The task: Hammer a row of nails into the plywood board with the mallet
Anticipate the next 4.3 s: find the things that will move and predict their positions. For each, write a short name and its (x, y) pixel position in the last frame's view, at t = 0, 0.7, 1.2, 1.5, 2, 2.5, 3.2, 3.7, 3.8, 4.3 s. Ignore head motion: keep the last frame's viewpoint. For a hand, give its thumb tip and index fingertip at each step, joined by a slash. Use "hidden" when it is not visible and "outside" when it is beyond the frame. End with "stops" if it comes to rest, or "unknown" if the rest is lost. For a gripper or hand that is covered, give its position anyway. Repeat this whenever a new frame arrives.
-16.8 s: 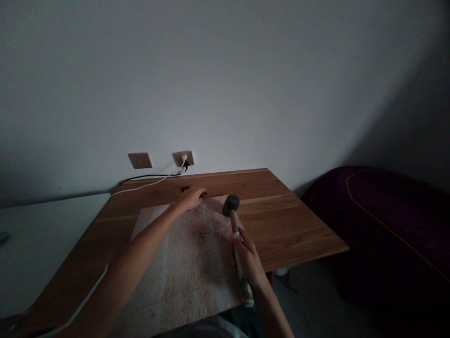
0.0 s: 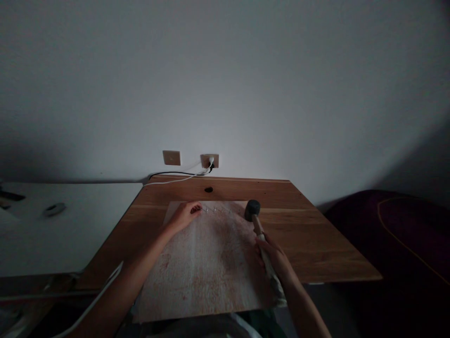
black rubber mallet with wooden handle: (262, 239) (264, 209) (229, 226) (215, 225) (211, 229) (214, 223) (210, 229) (233, 228) (241, 226) (247, 234)
left hand: (200, 211)/(201, 211) (199, 212)/(200, 207) (200, 212)/(201, 211) (199, 212)/(200, 211) (199, 216)/(199, 204) (199, 211)/(200, 212) (199, 215)/(198, 203) (199, 211)/(200, 211) (198, 211)/(199, 211) (204, 216)/(209, 219)
right hand: (252, 238)/(252, 235) (257, 221)/(254, 220) (222, 230)/(225, 237) (208, 231)/(214, 239) (203, 231)/(210, 242) (207, 228)/(210, 231) (201, 232)/(209, 241) (225, 232)/(225, 233) (233, 229)/(233, 231) (241, 235)/(241, 239)

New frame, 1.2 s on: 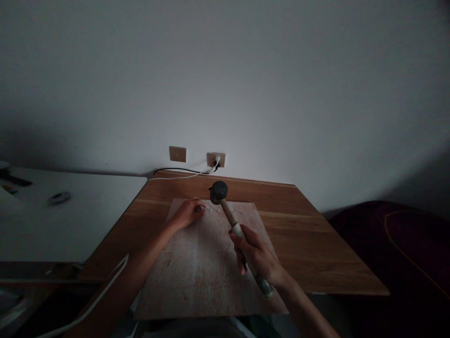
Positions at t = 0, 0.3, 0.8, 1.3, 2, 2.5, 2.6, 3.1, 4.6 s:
black rubber mallet with wooden handle: (236, 228) (222, 226) (217, 230) (220, 225) (215, 230) (240, 231) (249, 230) (253, 238) (252, 238)
small metal nail: hidden hidden hidden hidden hidden (212, 214) (212, 214) (213, 213) (196, 207)
left hand: (205, 211)/(206, 210) (204, 211)/(204, 210) (203, 216)/(204, 204) (204, 210)/(205, 211) (203, 214)/(203, 202) (204, 211)/(204, 211) (203, 210)/(204, 211) (209, 216)/(214, 219) (197, 211)/(196, 211)
right hand: (230, 233)/(231, 240) (215, 232)/(219, 240) (209, 231)/(215, 243) (214, 229)/(215, 232) (206, 232)/(213, 242) (232, 234)/(231, 235) (241, 232)/(239, 234) (247, 239)/(246, 242) (244, 239)/(245, 248)

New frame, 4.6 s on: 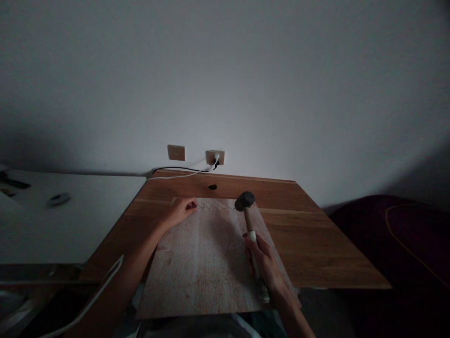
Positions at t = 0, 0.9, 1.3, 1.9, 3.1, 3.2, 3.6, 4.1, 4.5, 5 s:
black rubber mallet with wooden handle: (252, 236) (248, 235) (217, 230) (210, 228) (208, 226) (208, 226) (209, 229) (218, 237) (256, 230) (252, 233)
left hand: (196, 209)/(196, 210) (198, 209)/(197, 209) (198, 209)/(196, 206) (198, 213)/(196, 204) (197, 212)/(196, 201) (196, 213)/(196, 201) (195, 211)/(196, 202) (196, 209)/(197, 208) (220, 210)/(224, 206) (192, 196)/(189, 200)
right hand: (244, 236)/(246, 245) (241, 237)/(242, 244) (209, 232)/(214, 242) (203, 230)/(208, 238) (200, 226)/(204, 235) (198, 228)/(205, 237) (200, 229)/(207, 240) (210, 242)/(212, 247) (249, 232)/(245, 233) (247, 233)/(242, 236)

